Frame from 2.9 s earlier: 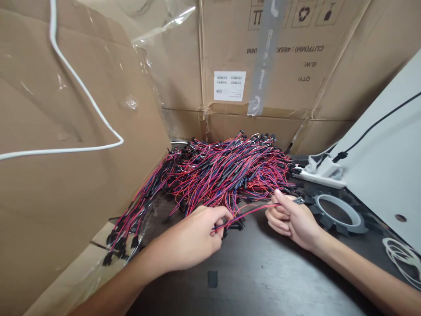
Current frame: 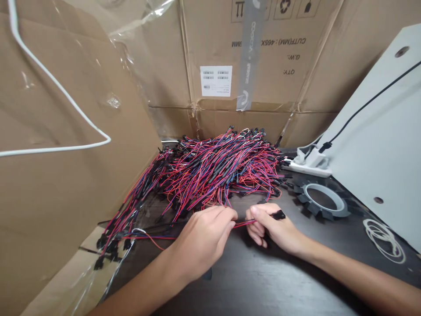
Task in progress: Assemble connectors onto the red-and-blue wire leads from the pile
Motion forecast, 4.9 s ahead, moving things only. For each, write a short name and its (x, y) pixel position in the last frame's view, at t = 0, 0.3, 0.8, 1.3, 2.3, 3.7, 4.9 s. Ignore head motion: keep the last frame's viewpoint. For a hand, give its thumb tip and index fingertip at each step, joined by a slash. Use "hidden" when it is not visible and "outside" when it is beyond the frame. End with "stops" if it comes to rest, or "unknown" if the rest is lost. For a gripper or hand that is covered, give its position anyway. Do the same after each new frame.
multicolored wire harness with black connectors: (240, 225) (240, 227) (241, 227) (240, 231) (225, 208) (224, 226) (246, 229)
left hand: (231, 222)/(236, 226) (232, 224)/(238, 229) (235, 227)/(239, 227) (233, 233)/(226, 238) (207, 210)/(190, 224) (206, 240)/(183, 242) (245, 232)/(244, 234)
right hand: (249, 208)/(261, 233) (249, 209)/(262, 234) (249, 209)/(262, 235) (249, 208)/(263, 233) (264, 183)/(269, 207) (271, 185)/(283, 212) (252, 211)/(251, 234)

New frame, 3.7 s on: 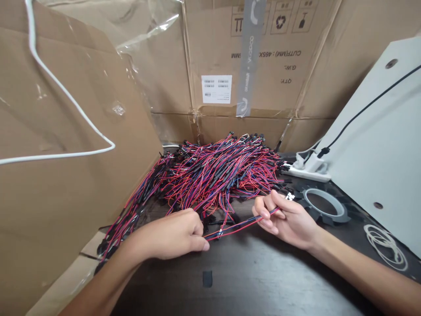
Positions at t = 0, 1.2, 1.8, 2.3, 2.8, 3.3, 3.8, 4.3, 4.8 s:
multicolored wire harness with black connectors: (225, 232) (247, 234) (249, 240) (250, 243) (250, 242) (249, 242) (245, 234) (240, 229) (238, 227)
left hand: (207, 246)/(185, 248) (247, 237)/(245, 240) (242, 240)/(245, 249) (244, 240)/(254, 254) (248, 241)/(248, 254) (247, 245)/(247, 252) (245, 237)/(245, 244) (238, 233)/(238, 238) (234, 230)/(236, 234)
right hand: (271, 190)/(284, 217) (252, 216)/(252, 240) (249, 221)/(260, 248) (248, 229)/(264, 257) (248, 227)/(263, 252) (250, 224)/(264, 251) (255, 206)/(261, 239) (249, 216)/(260, 229) (249, 221)/(254, 228)

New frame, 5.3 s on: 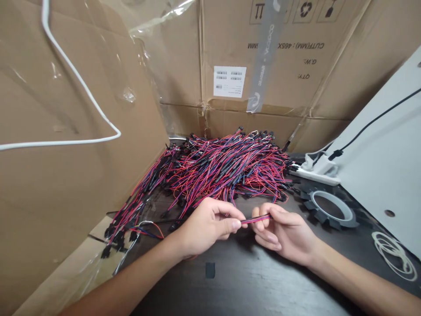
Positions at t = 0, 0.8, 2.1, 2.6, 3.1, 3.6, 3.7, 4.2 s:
multicolored wire harness with black connectors: (245, 222) (242, 233) (245, 239) (248, 247) (248, 248) (246, 251) (246, 253) (240, 256)
left hand: (246, 226)/(246, 228) (234, 233)/(241, 240) (241, 238)/(244, 246) (244, 249)/(247, 254) (239, 249)/(243, 259) (240, 249)/(245, 259) (239, 251)/(243, 260) (231, 257)/(243, 264)
right hand: (269, 212)/(268, 225) (251, 233)/(248, 241) (250, 243)/(254, 250) (251, 248)/(253, 258) (251, 252)/(254, 263) stops

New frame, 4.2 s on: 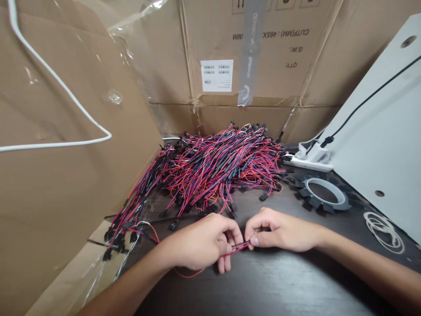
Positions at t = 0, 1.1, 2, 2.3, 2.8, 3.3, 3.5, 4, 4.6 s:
multicolored wire harness with black connectors: (238, 247) (243, 241) (243, 238) (243, 238) (244, 238) (242, 231) (243, 232) (245, 234) (246, 236)
left hand: (229, 248)/(241, 254) (231, 240)/(238, 250) (240, 243)/(237, 239) (238, 242)/(238, 239) (238, 241)/(240, 244) (233, 230)/(237, 237) (234, 233)/(239, 238) (240, 235)/(241, 239) (241, 235)/(244, 244)
right hand: (249, 244)/(252, 255) (252, 242)/(253, 252) (248, 242)/(248, 247) (247, 241)/(249, 245) (245, 239)/(249, 243) (246, 232)/(246, 236) (248, 231)/(247, 237) (247, 237)/(251, 242) (249, 238)/(254, 243)

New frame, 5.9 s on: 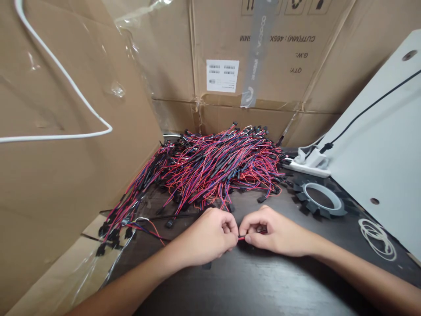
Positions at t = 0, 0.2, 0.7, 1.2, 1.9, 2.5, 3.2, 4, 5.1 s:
multicolored wire harness with black connectors: (241, 239) (241, 238) (242, 239) (243, 240) (242, 237) (242, 238) (243, 239) (242, 237) (240, 229)
left hand: (231, 241)/(236, 244) (233, 240)/(237, 245) (238, 238)/(238, 247) (239, 242)/(238, 244) (240, 238)/(240, 250) (237, 238)/(242, 245) (235, 239)/(240, 248) (236, 236)/(234, 243) (237, 228)/(233, 237)
right hand: (248, 239)/(243, 246) (249, 240)/(247, 244) (250, 243)/(248, 245) (247, 245)/(250, 242) (243, 240)/(246, 244) (245, 241)/(248, 244) (246, 242)/(249, 246) (245, 222)/(249, 240) (244, 227)/(250, 232)

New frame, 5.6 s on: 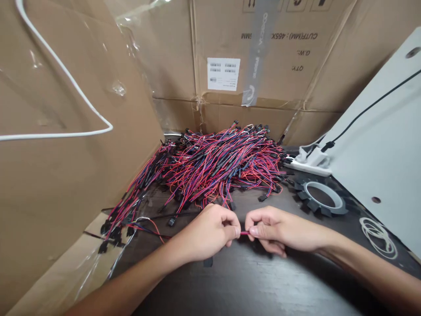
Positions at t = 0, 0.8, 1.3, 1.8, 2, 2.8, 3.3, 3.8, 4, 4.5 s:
multicolored wire harness with black connectors: (243, 233) (244, 244) (244, 244) (245, 242) (245, 243) (248, 239) (246, 239) (245, 238) (244, 240) (244, 235)
left hand: (239, 232)/(239, 244) (241, 240)/(243, 251) (241, 244)/(241, 251) (244, 244)/(241, 248) (247, 246)/(239, 249) (241, 241)/(242, 247) (242, 239)/(241, 247) (241, 238)/(243, 248) (241, 239)/(243, 248) (241, 233)/(242, 243)
right hand: (244, 234)/(253, 240) (247, 245)/(249, 252) (246, 249)/(248, 253) (249, 246)/(250, 250) (250, 248)/(251, 251) (248, 211)/(248, 233) (248, 227)/(248, 240) (247, 244)/(249, 247) (247, 244)/(251, 246) (249, 239)/(250, 240)

